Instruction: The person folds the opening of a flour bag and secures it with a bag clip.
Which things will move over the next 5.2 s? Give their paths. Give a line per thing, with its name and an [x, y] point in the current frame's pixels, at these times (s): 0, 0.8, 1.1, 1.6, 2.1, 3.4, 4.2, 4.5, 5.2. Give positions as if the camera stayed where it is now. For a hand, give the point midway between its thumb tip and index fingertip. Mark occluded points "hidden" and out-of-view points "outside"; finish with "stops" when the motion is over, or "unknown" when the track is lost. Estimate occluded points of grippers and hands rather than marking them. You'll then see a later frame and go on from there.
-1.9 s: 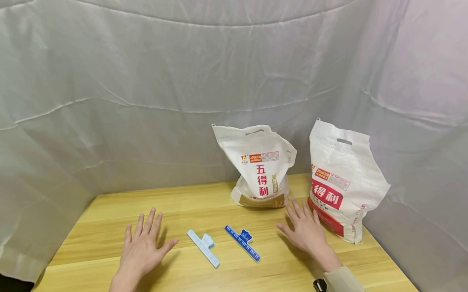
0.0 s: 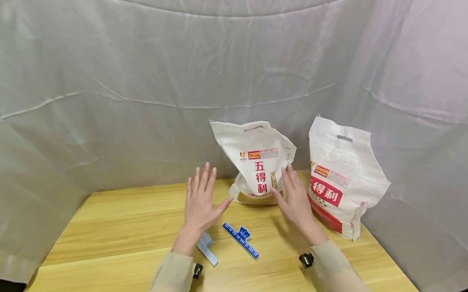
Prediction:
white flour bag with gold base: [259, 165] [259, 165] [259, 164] [257, 165] [243, 167] [182, 175] [141, 181] [130, 182] [127, 184]
left hand: [224, 183] [252, 177] [253, 177] [251, 179] [239, 182] [178, 189] [138, 195] [127, 197] [123, 200]
right hand: [279, 179] [279, 173] [277, 174] [275, 177] [263, 179] [206, 183] [169, 187] [160, 187] [161, 188]

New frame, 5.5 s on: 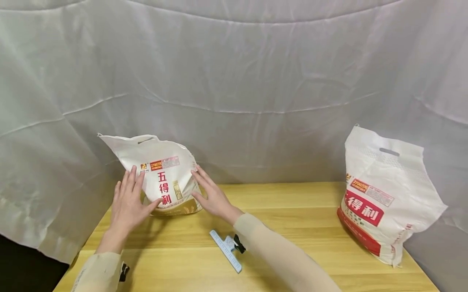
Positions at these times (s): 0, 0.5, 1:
left hand: [154, 186] [155, 167] [154, 145]
right hand: [194, 181] [202, 175] [199, 160]

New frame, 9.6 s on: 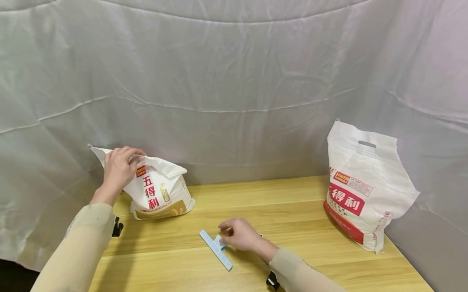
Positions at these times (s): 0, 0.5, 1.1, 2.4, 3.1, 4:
light blue bag clip: [216, 248] [216, 249] [217, 248] [214, 231] [206, 195] [187, 163]
right hand: [221, 234] [220, 239] [221, 239] [217, 222] [213, 193] [195, 163]

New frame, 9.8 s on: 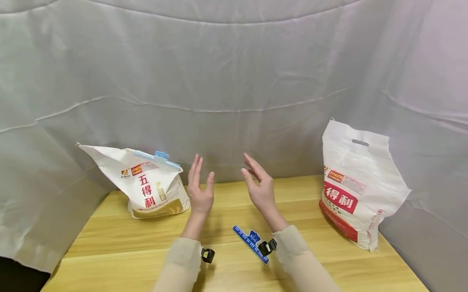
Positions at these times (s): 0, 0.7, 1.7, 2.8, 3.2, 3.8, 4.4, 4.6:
white flour bag with red base: [358, 184] [358, 184] [358, 184] [358, 184] [354, 184] [339, 182] [305, 176] [289, 174]
left hand: [209, 167] [260, 168] [320, 171] [330, 176] [327, 178] [314, 184] [287, 184] [275, 183]
right hand: [246, 164] [299, 168] [379, 184] [387, 195] [384, 195] [369, 190] [337, 181] [321, 176]

